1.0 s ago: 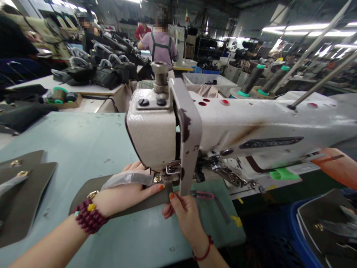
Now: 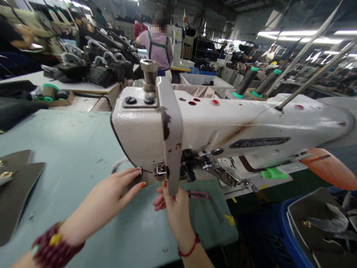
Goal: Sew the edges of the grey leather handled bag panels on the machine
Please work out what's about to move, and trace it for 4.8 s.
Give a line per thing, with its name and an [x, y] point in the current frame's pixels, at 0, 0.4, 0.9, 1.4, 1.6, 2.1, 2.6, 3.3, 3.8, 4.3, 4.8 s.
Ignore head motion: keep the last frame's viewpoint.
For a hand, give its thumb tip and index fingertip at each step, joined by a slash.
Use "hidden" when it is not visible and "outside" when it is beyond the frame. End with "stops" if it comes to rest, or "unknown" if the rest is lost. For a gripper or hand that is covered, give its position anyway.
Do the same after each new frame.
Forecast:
grey leather panel with wrapped handle: [139, 177] [125, 186] [119, 185] [118, 188] [118, 188] [116, 186] [115, 206] [116, 212] [114, 209] [128, 235] [128, 243]
left hand: [144, 187]/[144, 179] [158, 182]/[158, 185] [160, 176]/[149, 191] [161, 177]/[151, 190] [161, 177]/[151, 190] [159, 173]/[151, 187] [158, 176]/[156, 190] [153, 197]/[154, 207] unknown
right hand: [165, 181]/[157, 193] [160, 206]/[153, 221] [158, 206]/[150, 222] [155, 210]/[148, 226] [154, 211]/[146, 228] [154, 211]/[146, 228] [158, 211]/[152, 229] [169, 202]/[163, 206] [151, 179]/[145, 181] [153, 183]/[150, 197] [153, 184]/[151, 194]

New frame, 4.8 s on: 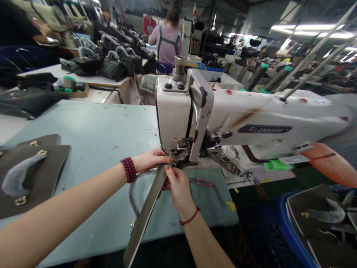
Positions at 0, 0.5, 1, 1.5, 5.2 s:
grey leather panel with wrapped handle: [148, 208] [159, 207] [176, 205] [173, 203] [142, 200]
left hand: [171, 161]/[172, 162] [172, 161]/[172, 161] [174, 159]/[177, 158] [159, 171]/[158, 161] [113, 193]/[107, 176]
right hand: [167, 166]/[164, 175] [168, 165]/[168, 178] [173, 166]/[174, 177] [173, 169]/[178, 180] [135, 206]/[137, 208]

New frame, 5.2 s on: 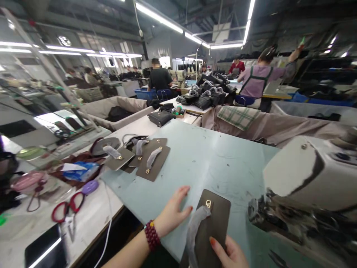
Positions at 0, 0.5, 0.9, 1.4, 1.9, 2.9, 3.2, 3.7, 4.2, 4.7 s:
grey leather panel with wrapped handle: [209, 231] [233, 183] [233, 183] [233, 183] [233, 183] hidden hidden hidden hidden hidden
grey leather panel with wrapped handle: [153, 160] [171, 179] [195, 217] [212, 236] [220, 215] [239, 210] [236, 206] [239, 208] [237, 202] [237, 196]
left hand: [192, 205]/[191, 186] [169, 173]/[170, 177] [187, 219]/[189, 217] outside/[207, 256] [241, 238]/[237, 233] [264, 204]/[260, 199] [252, 207]/[247, 203] [261, 217]/[255, 218] [258, 214]/[257, 213] [259, 210]/[251, 209]
right hand: [213, 236]/[207, 237] [208, 229]/[205, 225] outside/[203, 263] outside [245, 264]/outside [261, 218]/[246, 225] [259, 220]/[248, 227] [260, 220]/[250, 228] [262, 217]/[247, 220] [257, 224]/[242, 226]

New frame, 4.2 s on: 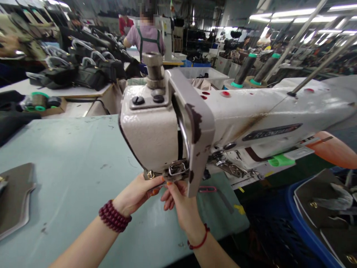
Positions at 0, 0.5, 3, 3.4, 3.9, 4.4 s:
grey leather panel with wrapped handle: hidden hidden [104, 141] [80, 178] hidden hidden
grey leather panel with wrapped handle: [155, 177] [151, 173] [138, 194] stops
pink-handled thread snips: [206, 189] [206, 189] [189, 203] [151, 179] [202, 204] [204, 191]
left hand: [167, 178]/[168, 177] [164, 175]/[162, 177] [124, 146]/[126, 148] [104, 175]/[106, 166] unknown
right hand: [170, 178]/[163, 188] [168, 187]/[162, 196] [185, 205]/[182, 199] [153, 179]/[157, 181] [203, 206]/[200, 215] [184, 192]/[175, 190]

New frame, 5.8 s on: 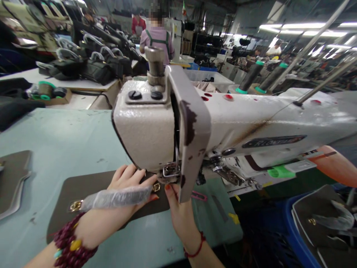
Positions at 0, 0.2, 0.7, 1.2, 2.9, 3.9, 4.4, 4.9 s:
grey leather panel with wrapped handle: [112, 197] [113, 197] [122, 199] [120, 201] [149, 181] [127, 192] [129, 191] [126, 187]
left hand: [153, 186]/[156, 178] [153, 189]/[155, 177] [155, 191]/[151, 187] [155, 190]/[149, 188] unknown
right hand: [168, 184]/[161, 188] [168, 183]/[161, 190] [174, 191]/[164, 202] [170, 198]/[162, 202] [165, 177]/[161, 195] [168, 181]/[164, 195] [167, 181]/[164, 193] [166, 178]/[161, 192]

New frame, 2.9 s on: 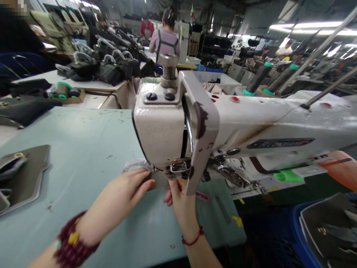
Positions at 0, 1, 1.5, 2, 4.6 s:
grey leather panel with wrapped handle: [155, 179] [135, 187] [137, 186] [134, 183] [168, 233]
right hand: [170, 175]/[166, 193] [172, 179]/[168, 193] [172, 179]/[168, 190] [171, 177]/[166, 189] [169, 184]/[175, 198]

